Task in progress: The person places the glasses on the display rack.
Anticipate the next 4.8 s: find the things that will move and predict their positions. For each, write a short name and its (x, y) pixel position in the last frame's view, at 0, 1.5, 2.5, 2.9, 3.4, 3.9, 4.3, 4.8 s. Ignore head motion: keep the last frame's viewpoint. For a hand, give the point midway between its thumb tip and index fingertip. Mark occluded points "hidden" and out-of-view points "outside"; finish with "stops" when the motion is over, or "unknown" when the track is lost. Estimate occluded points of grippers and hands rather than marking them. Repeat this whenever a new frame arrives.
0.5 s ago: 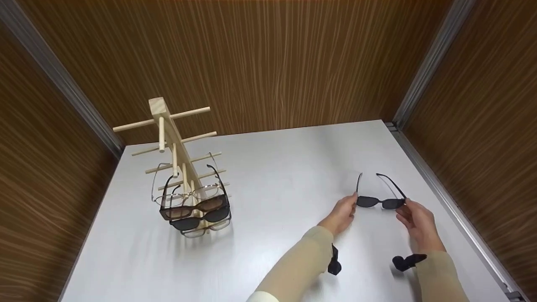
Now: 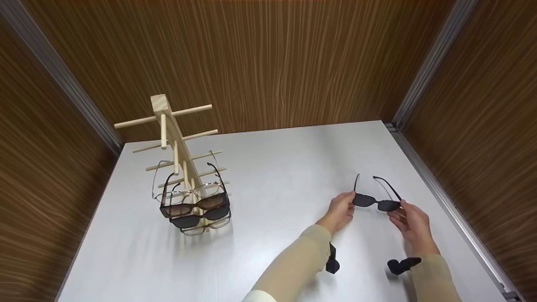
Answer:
narrow black sunglasses: (376, 202) (356, 209) (338, 211) (329, 208) (316, 203) (303, 200) (292, 200) (280, 200)
left hand: (361, 192) (338, 196) (320, 199) (309, 197) (294, 194) (279, 190) (266, 190) (249, 192)
right hand: (404, 200) (383, 203) (367, 202) (357, 197) (345, 191) (333, 188) (323, 186) (311, 183)

